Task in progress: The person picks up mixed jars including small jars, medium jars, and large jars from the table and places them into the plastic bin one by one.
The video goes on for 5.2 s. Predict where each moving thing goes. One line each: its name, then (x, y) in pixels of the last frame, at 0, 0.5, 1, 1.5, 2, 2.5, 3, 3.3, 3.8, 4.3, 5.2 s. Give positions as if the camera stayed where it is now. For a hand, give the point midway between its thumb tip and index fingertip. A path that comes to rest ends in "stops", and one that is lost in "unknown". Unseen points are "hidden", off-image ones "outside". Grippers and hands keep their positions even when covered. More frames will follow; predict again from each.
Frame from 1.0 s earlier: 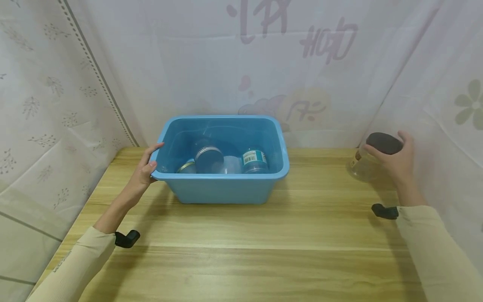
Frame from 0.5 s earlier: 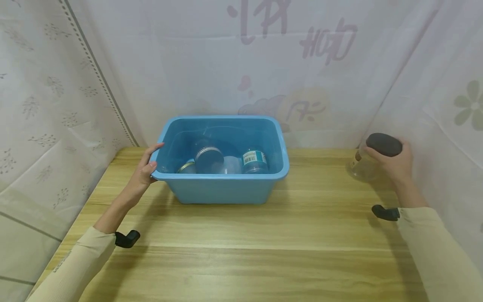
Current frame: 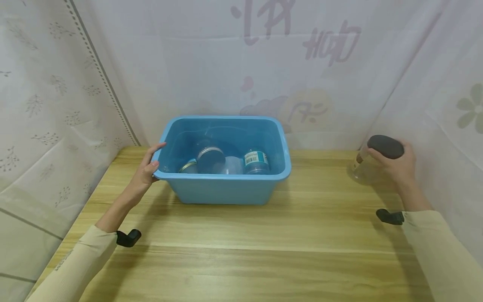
large clear jar with black lid: (374, 159) (374, 159) (377, 155) (377, 150) (374, 147) (372, 142) (369, 138) (368, 135) (366, 132) (360, 126) (350, 118)
right hand: (393, 145) (392, 143) (396, 140) (395, 136) (390, 131) (387, 128) (383, 125) (382, 123) (379, 121) (372, 115) (355, 113)

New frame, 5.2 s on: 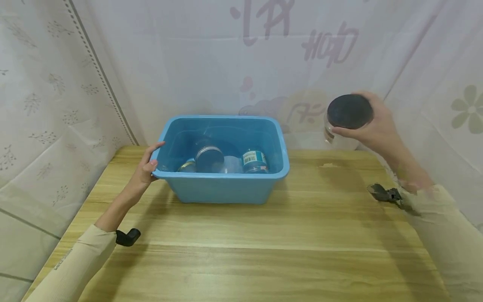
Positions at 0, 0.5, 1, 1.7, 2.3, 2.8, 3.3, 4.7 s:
large clear jar with black lid: (347, 118) (341, 116) (334, 114) (313, 110) (299, 111) (289, 114) (279, 120) (242, 150)
right hand: (352, 114) (343, 114) (338, 114) (316, 112) (301, 114) (289, 120) (278, 137) (266, 147)

